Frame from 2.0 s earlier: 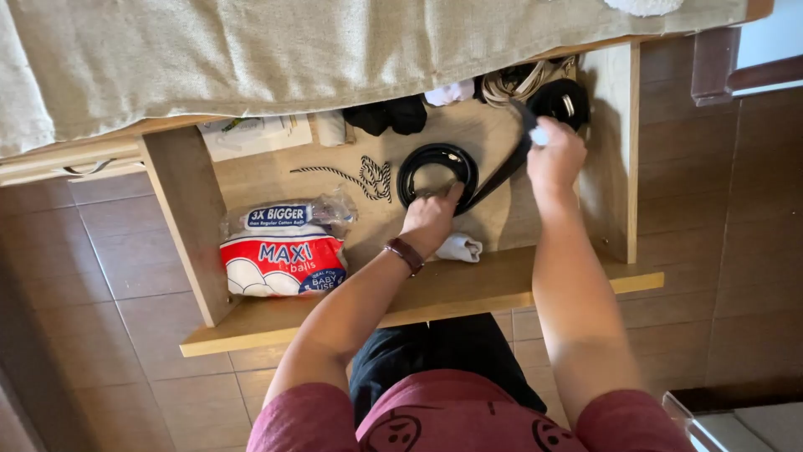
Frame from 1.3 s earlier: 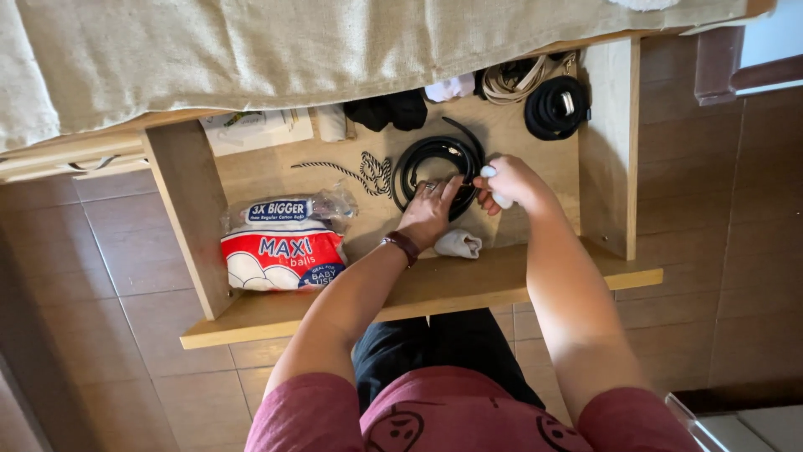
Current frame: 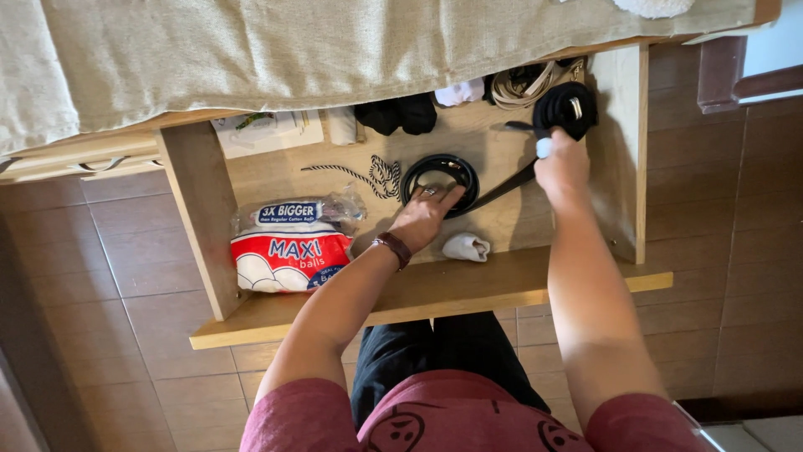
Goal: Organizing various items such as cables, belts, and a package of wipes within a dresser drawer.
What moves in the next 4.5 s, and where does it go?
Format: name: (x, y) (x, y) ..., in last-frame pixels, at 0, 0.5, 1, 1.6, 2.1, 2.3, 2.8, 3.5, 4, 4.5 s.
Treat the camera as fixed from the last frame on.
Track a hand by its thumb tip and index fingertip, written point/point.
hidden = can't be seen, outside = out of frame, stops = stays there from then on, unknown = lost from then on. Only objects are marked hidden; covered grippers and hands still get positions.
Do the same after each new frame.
glossy black leather belt: (442, 183) (448, 187) (447, 182) (452, 182) (454, 183) (453, 180) (460, 192) (540, 201) (569, 208) (576, 208)
white cotton wad: (543, 148) (494, 168) (479, 165) (494, 167) (487, 158) (480, 162) (470, 164) (546, 178) (542, 217) (542, 214)
left hand: (443, 206)/(464, 186) (456, 210)/(470, 183) (474, 216)/(471, 183) (455, 212)/(471, 192) (468, 204)/(485, 193) (471, 202)/(485, 192) (440, 174)/(439, 153) (496, 204)/(506, 168) (524, 203)/(523, 181) (522, 206)/(521, 173)
right hand: (549, 158)/(551, 137) (489, 195)/(495, 180) (488, 176)/(485, 153) (504, 173)/(494, 151) (495, 158)/(484, 149) (463, 172)/(468, 153) (481, 173)/(474, 154) (542, 211)/(556, 164) (562, 225)/(562, 224) (556, 228)/(556, 224)

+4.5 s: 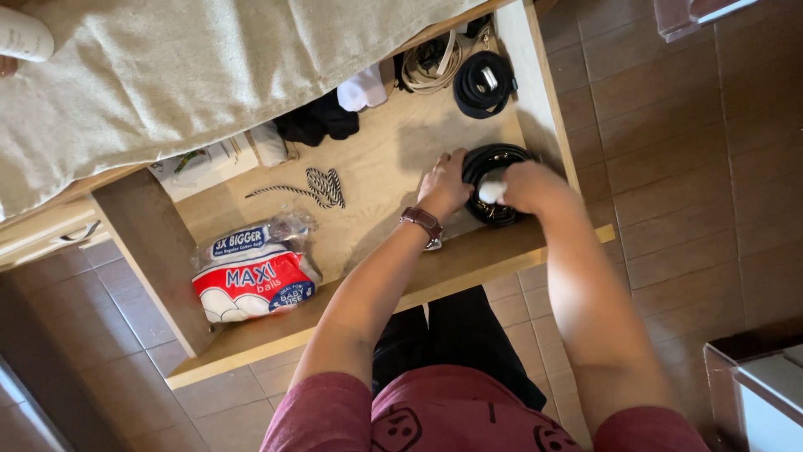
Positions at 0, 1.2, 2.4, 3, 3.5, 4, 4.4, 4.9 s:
white cotton wad: (492, 191) (501, 134) (515, 128) (497, 166) (498, 174) (462, 163) (452, 171) (442, 180)
thin beige strap: (432, 65) (429, 75) (446, 72) (475, 117) (460, 138) (411, 140) (409, 140) (390, 138)
small black bundled cord: hidden hidden hidden (472, 132) (456, 152) (426, 147) (420, 163) (417, 148)
left hand: (473, 187)/(466, 153) (431, 115)/(437, 66) (433, 104)/(437, 56) (479, 132)/(480, 109) (439, 146)/(437, 127) (408, 144)/(411, 120) (404, 152)/(401, 131) (397, 143)/(391, 122)
right hand: (507, 202)/(509, 198) (492, 131)/(491, 128) (503, 113)/(504, 111) (498, 123)/(483, 122) (468, 148)/(474, 140) (431, 163)/(437, 127) (425, 178)/(429, 144) (410, 166)/(416, 146)

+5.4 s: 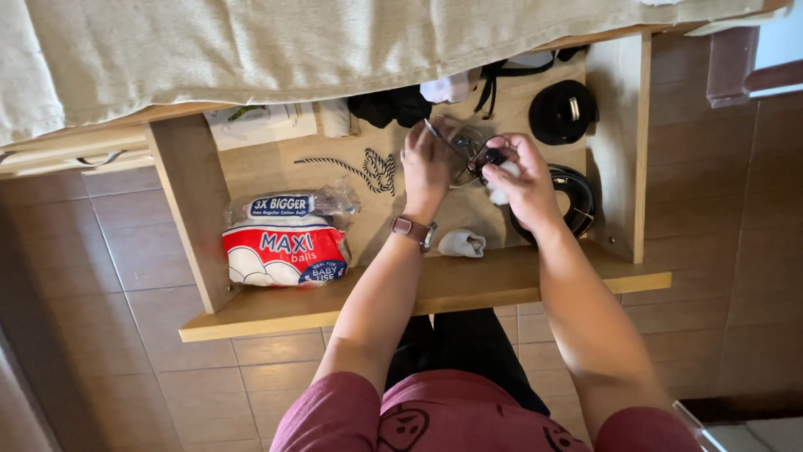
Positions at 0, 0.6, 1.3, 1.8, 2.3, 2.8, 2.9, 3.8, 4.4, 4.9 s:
white cotton wad: (503, 183) (401, 163) (412, 169) (416, 164) (412, 185) (431, 177) (440, 178) (555, 84) (495, 198) (486, 236)
black and white striped cord: (374, 171) (374, 171) (374, 171) (374, 171) (374, 171) (374, 171) (374, 171) (498, 128) (455, 157) (416, 199)
small black bundled cord: (489, 157) (377, 154) hidden hidden (366, 142) (437, 141) (446, 137) hidden hidden hidden
left hand: (440, 139)/(440, 118) (376, 160)/(379, 140) (297, 90)/(292, 87) (276, 87)/(261, 82) (378, 132)/(367, 122) (384, 152)/(366, 146) (414, 182)/(376, 148) (504, 143)/(506, 108) (440, 157)/(437, 146) (369, 201)/(367, 168)
right hand: (483, 167)/(493, 141) (377, 163)/(382, 141) (388, 166)/(392, 149) (396, 163)/(399, 148) (396, 151)/(404, 127) (424, 148)/(422, 136) (438, 146)/(440, 127) (563, 62)/(566, 60) (477, 166)/(477, 161) (451, 216)/(453, 173)

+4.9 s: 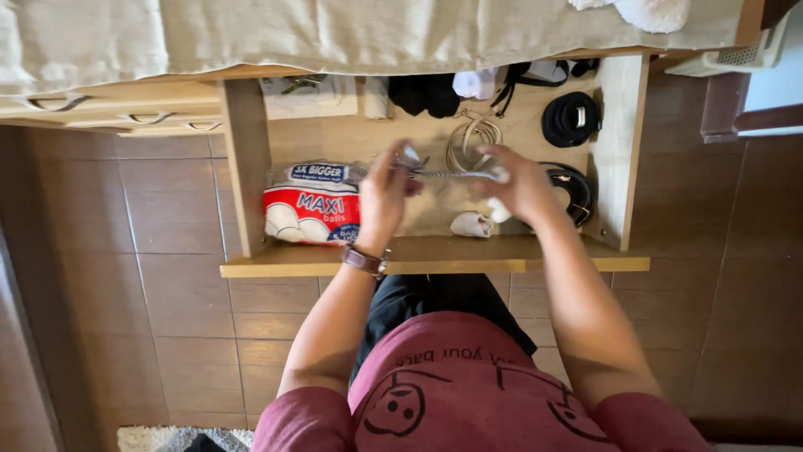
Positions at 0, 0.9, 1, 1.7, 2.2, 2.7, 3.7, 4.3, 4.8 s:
white cotton wad: (498, 207) (498, 226) (503, 226) (472, 226) (483, 197) (495, 183) (480, 203) hidden hidden
black and white striped cord: (439, 172) (399, 185) (406, 190) (384, 180) (402, 151) (425, 156) (454, 149) (444, 185) (452, 178)
left hand: (400, 167)/(402, 138) (369, 151)/(348, 123) (354, 173)/(329, 122) (342, 144)/(344, 180) (344, 125)/(350, 119) (393, 127)/(381, 77) (450, 178)/(480, 136) (452, 167)/(456, 148) (455, 172)/(465, 152)
right hand: (470, 187)/(475, 151) (472, 198)/(467, 188) (472, 198)/(471, 186) (438, 203)/(444, 206) (495, 145)/(475, 152) (486, 132)/(480, 110) (449, 165)/(457, 149) (476, 176)/(457, 173) (465, 166)/(466, 172)

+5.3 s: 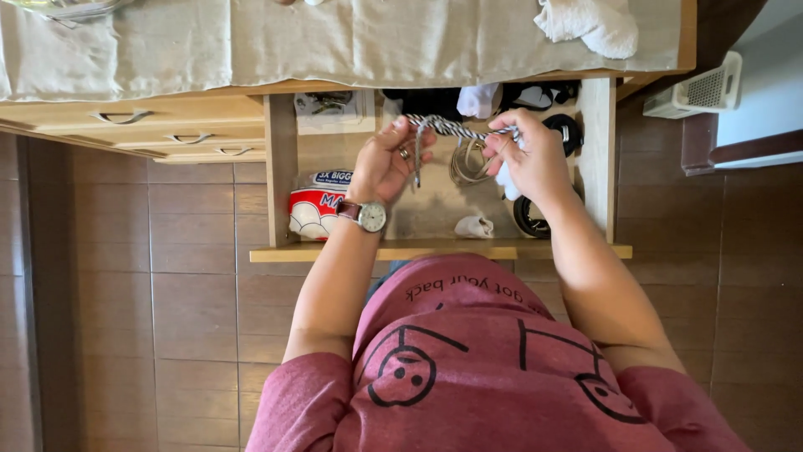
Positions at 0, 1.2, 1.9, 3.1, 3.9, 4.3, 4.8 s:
white cotton wad: (508, 180) (513, 168) (499, 175) hidden hidden (505, 227) (542, 198)
black and white striped cord: (449, 128) (473, 163) (466, 133) (480, 156) (450, 161) (485, 173) (524, 154)
left hand: (406, 119)/(415, 122) (456, 142)/(454, 134) (461, 154)/(473, 111) (476, 141)/(484, 132) (442, 139)/(447, 128) (475, 150)/(470, 142) (518, 148)/(523, 130)
right hand: (485, 137)/(490, 132) (509, 109)/(493, 108) (472, 136)/(478, 122) (488, 140)/(491, 148) (467, 195)/(472, 193) (474, 193)/(484, 160) (517, 149)/(517, 165)

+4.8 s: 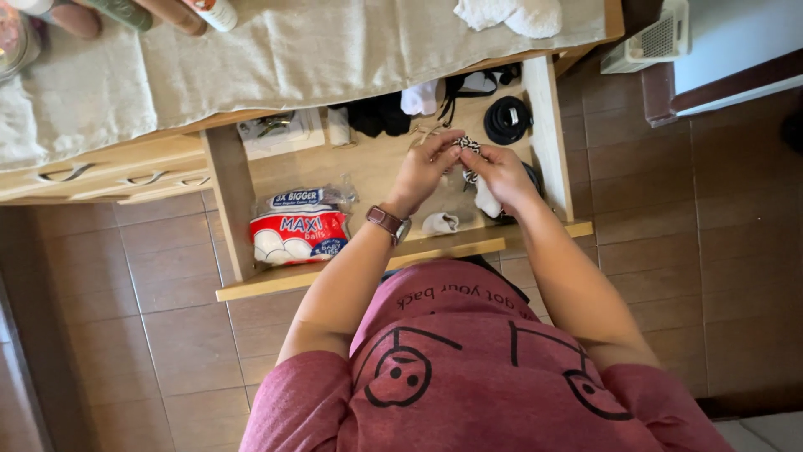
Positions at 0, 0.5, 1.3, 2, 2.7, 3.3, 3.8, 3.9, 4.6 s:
white cotton wad: (487, 198) (517, 148) (489, 131) (451, 192) stops
thin beige strap: (429, 136) (429, 136) (429, 136) (415, 152) (386, 164) (372, 166) (390, 124) (390, 123) (398, 113)
black and white striped cord: (467, 152) (498, 110) hidden hidden hidden hidden hidden hidden hidden
left hand: (460, 147)/(462, 128) (490, 109)/(489, 107) (417, 135)/(405, 127) (420, 157)/(406, 146) (362, 140)/(360, 118) (350, 148)/(347, 139) (372, 154)/(363, 146) (353, 154)/(348, 152) (365, 128)/(372, 114)
right hand: (459, 148)/(463, 164) (490, 109)/(494, 97) (486, 94)/(496, 91) (444, 152)/(424, 125) (421, 128)/(411, 129) (441, 179)/(440, 176) (443, 108)/(439, 99) (485, 88)/(484, 91) (456, 105)/(451, 118)

